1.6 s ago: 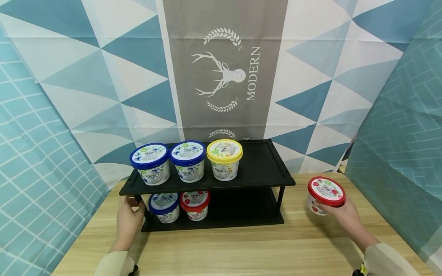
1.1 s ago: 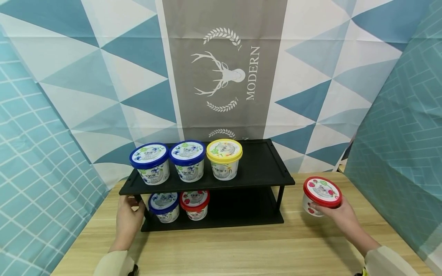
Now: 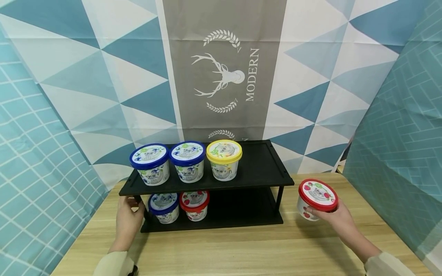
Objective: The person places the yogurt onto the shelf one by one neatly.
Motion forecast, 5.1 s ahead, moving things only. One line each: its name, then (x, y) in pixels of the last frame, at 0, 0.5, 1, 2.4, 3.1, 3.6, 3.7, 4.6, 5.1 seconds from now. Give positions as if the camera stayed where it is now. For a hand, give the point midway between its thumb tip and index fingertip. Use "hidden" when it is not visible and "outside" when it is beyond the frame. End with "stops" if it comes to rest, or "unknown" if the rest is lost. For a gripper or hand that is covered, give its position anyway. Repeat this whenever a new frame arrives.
red-lidded yogurt cup: (316, 199) (312, 202) (309, 203) (299, 206) (295, 207) (292, 207) (292, 207) (280, 207) (275, 208)
right hand: (316, 201) (313, 203) (310, 204) (299, 206) (294, 207) (291, 208) (290, 208) (278, 207) (273, 208)

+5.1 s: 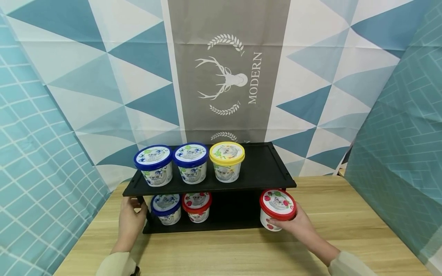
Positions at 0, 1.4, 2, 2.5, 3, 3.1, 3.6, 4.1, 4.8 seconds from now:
red-lidded yogurt cup: (277, 210) (262, 209) (258, 208) (254, 207) (250, 207) (249, 207) (245, 206) (242, 206) (239, 206)
right hand: (275, 210) (259, 209) (254, 208) (250, 206) (246, 205) (245, 205) (242, 206) (239, 206) (236, 204)

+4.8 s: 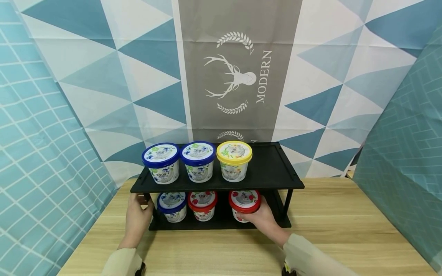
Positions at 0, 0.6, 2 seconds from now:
red-lidded yogurt cup: (244, 205) (240, 205) (233, 205)
right hand: (242, 204) (237, 204) (230, 202)

